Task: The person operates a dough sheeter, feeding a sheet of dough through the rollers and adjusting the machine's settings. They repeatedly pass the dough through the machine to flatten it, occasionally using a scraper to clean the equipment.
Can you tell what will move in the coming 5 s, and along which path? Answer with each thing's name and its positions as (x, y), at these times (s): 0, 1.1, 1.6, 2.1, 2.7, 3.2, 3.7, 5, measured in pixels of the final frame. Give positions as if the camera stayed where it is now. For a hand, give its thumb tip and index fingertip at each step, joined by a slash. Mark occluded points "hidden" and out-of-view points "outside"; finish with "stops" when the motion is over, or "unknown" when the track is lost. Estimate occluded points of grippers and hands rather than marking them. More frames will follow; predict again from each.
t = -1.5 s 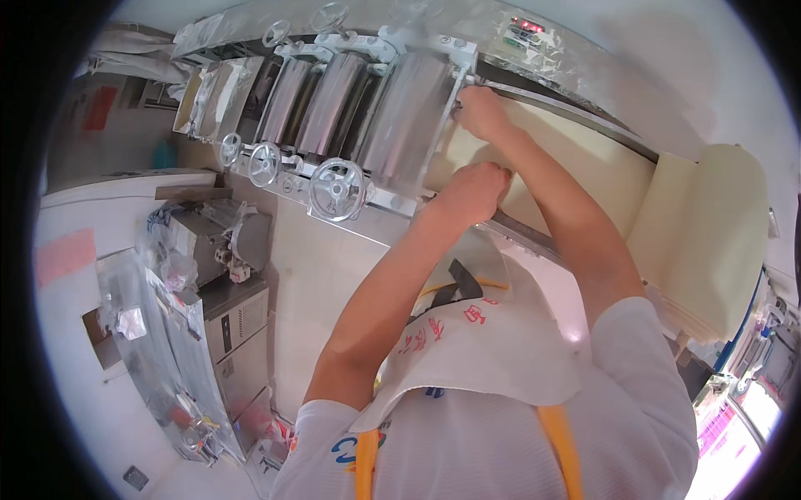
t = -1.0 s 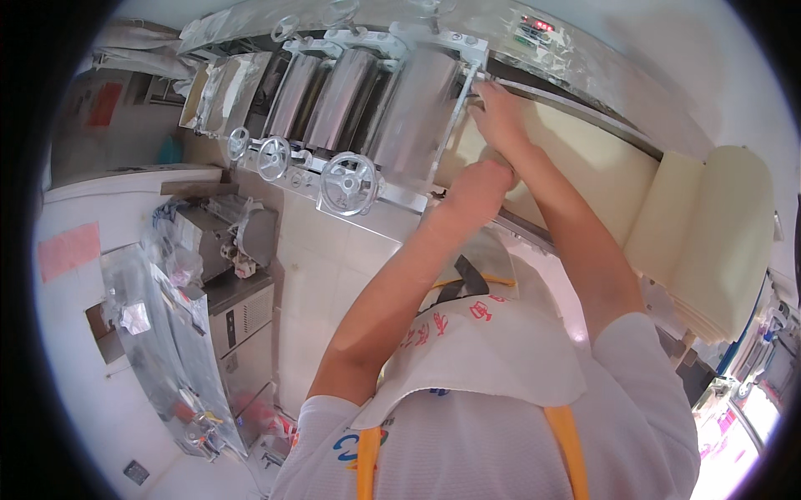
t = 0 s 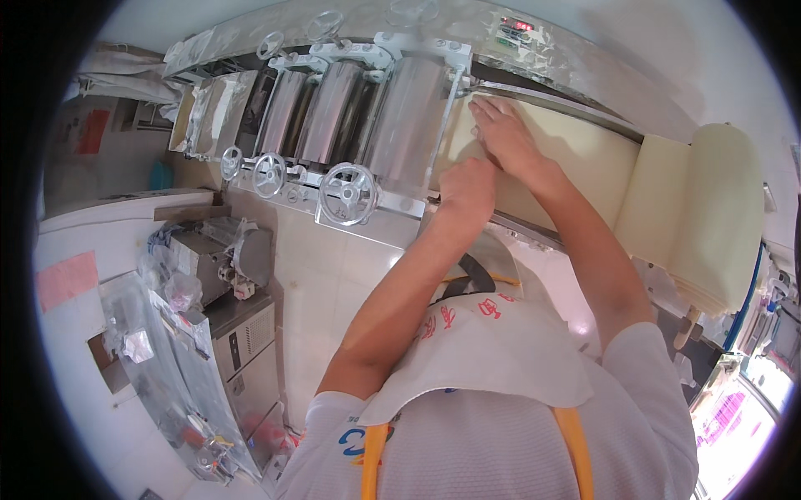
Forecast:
flat dough sheet: (563, 160) (560, 162) (536, 164) (537, 165) (551, 170) (551, 171) (513, 158) (513, 158)
left hand: (477, 188)/(480, 185) (493, 202)/(493, 199) (478, 178)/(478, 176) (601, 220)/(612, 207) (596, 241)/(620, 202) (564, 227)/(570, 189) (406, 300)/(417, 298) (199, 226)/(203, 226)
right hand: (480, 132)/(476, 105) (491, 146)/(492, 115) (565, 194)/(571, 174) (764, 258)/(757, 247) (746, 240)/(760, 227) (750, 252)/(763, 233) (743, 220)/(765, 225) (239, 170)/(243, 170)

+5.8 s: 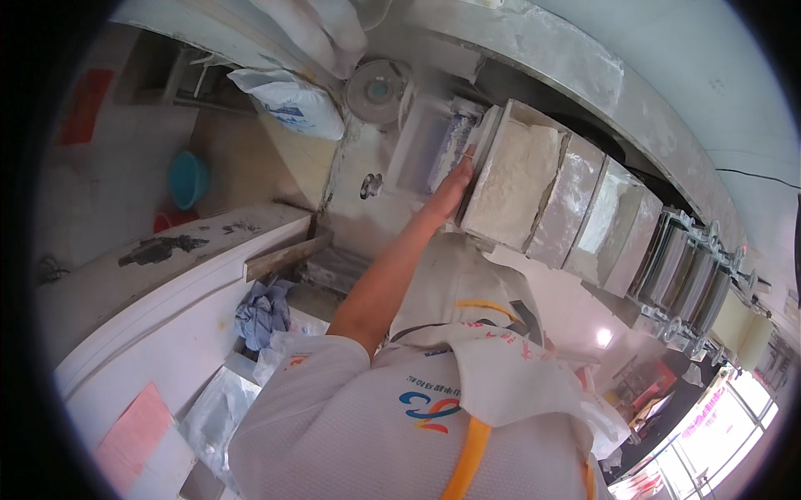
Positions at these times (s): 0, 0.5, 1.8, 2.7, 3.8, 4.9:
left hand: (470, 162)/(476, 151) (470, 164)/(473, 149) (477, 288)/(469, 290) (612, 347)/(606, 345) (670, 313)/(671, 312) (703, 300)/(703, 301)
right hand: (536, 337)/(538, 336) (535, 337)/(537, 337) (554, 360)/(546, 366) (552, 402)/(550, 404) (630, 396)/(626, 397) (685, 310)/(685, 306)

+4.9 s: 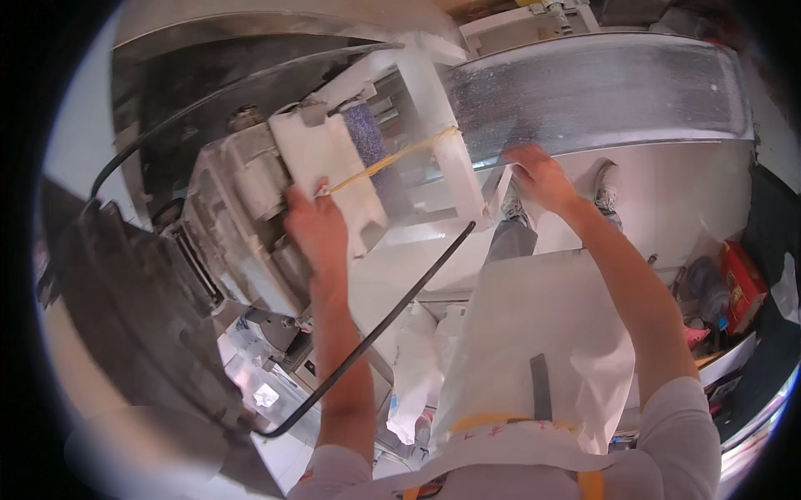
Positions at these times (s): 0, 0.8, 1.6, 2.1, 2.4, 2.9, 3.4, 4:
long metal tray: (595, 94) (564, 91) (526, 104) (488, 112) (468, 116) (459, 114) (469, 123) (469, 123)
left hand: (324, 185)/(311, 197) (317, 184)/(300, 199) (330, 178)/(316, 185) (330, 179)/(317, 189) (328, 179)/(314, 193) (330, 184)/(313, 192) (334, 177)/(309, 182) (429, 296)/(404, 276)
right hand: (519, 171)/(508, 157) (466, 130)/(455, 106) (582, 73)/(596, 50) (554, 83)/(565, 57) (552, 80)/(563, 55) (466, 128)/(457, 100) (537, 147)/(537, 119) (689, 280)/(686, 275)

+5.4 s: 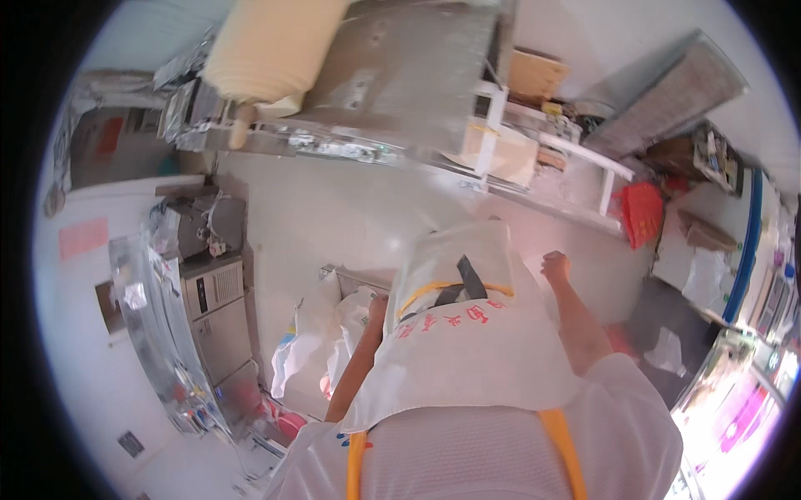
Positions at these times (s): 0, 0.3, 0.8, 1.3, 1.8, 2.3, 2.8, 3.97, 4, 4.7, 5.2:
left hand: (395, 297)/(392, 298) (374, 313)/(373, 316) (332, 270)/(336, 270) (295, 269)/(296, 270) (272, 273)/(274, 277) (202, 192)/(206, 194) (180, 137)/(184, 142) (194, 123)/(193, 130) stops
right hand: (545, 259)/(545, 256) (523, 248)/(525, 250) (441, 213)/(447, 211) (243, 199)/(248, 196) (191, 184)/(197, 182) (199, 164)/(205, 164) (250, 112)/(260, 111) (253, 116)/(258, 116) (254, 117)/(258, 118) (258, 117)/(263, 117) (261, 121)/(263, 115)

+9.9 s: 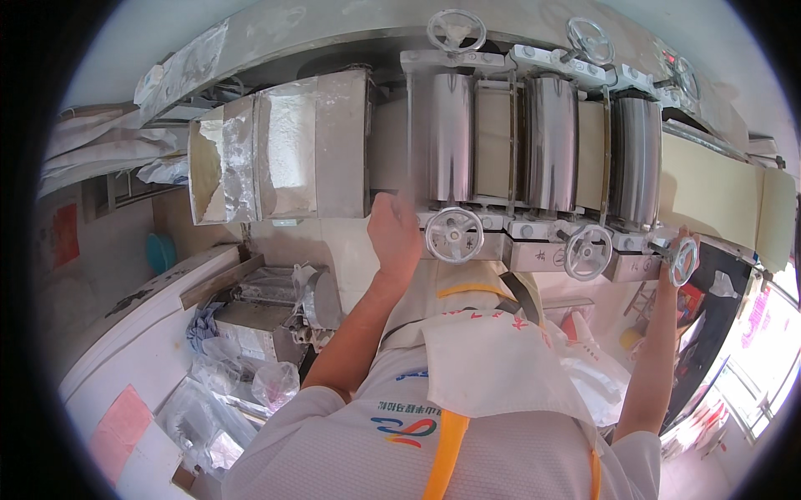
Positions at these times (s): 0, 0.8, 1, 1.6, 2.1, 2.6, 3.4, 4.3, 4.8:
left hand: (404, 197)/(401, 210) (406, 197)/(402, 209) (406, 196)/(401, 209) (400, 193)/(394, 212) (393, 183)/(382, 196) (355, 288)/(350, 289) (430, 304)/(419, 302) (380, 318)/(375, 316) (404, 293)/(399, 291)
right hand: (681, 233)/(683, 232) (681, 230)/(682, 238) (681, 228)/(681, 238) (677, 225)/(675, 236) (680, 220)/(675, 225) (557, 314)/(551, 318) (538, 310)/(538, 316) (525, 340)/(524, 346) (533, 348)/(531, 352)

